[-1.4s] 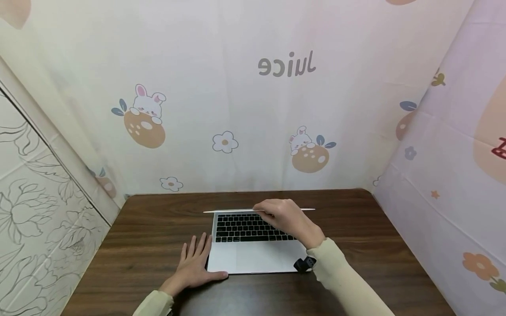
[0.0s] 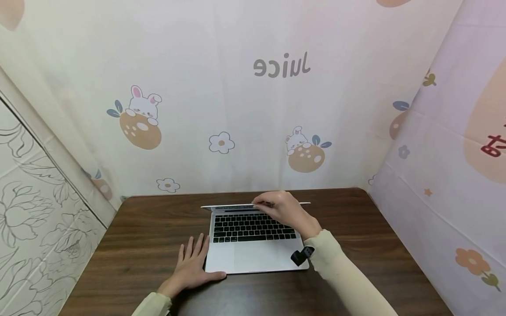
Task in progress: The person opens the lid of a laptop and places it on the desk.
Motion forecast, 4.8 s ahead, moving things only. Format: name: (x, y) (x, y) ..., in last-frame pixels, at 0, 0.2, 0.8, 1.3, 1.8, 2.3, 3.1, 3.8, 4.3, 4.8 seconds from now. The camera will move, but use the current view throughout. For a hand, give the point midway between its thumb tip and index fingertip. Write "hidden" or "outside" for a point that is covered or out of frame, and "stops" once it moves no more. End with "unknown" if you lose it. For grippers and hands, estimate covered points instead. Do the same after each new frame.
silver laptop: (255, 236) (255, 235) (255, 233) (255, 230) (255, 229) (255, 228) (255, 226) stops
right hand: (261, 207) (261, 206) (261, 202) (260, 196) (260, 192) (259, 189) (259, 185) (258, 181) stops

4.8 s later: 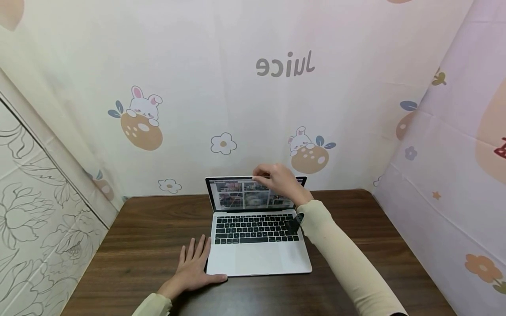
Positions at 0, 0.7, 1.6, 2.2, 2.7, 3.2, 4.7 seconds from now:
right hand: (260, 179) (260, 176) (259, 172) (259, 170) (259, 168) stops

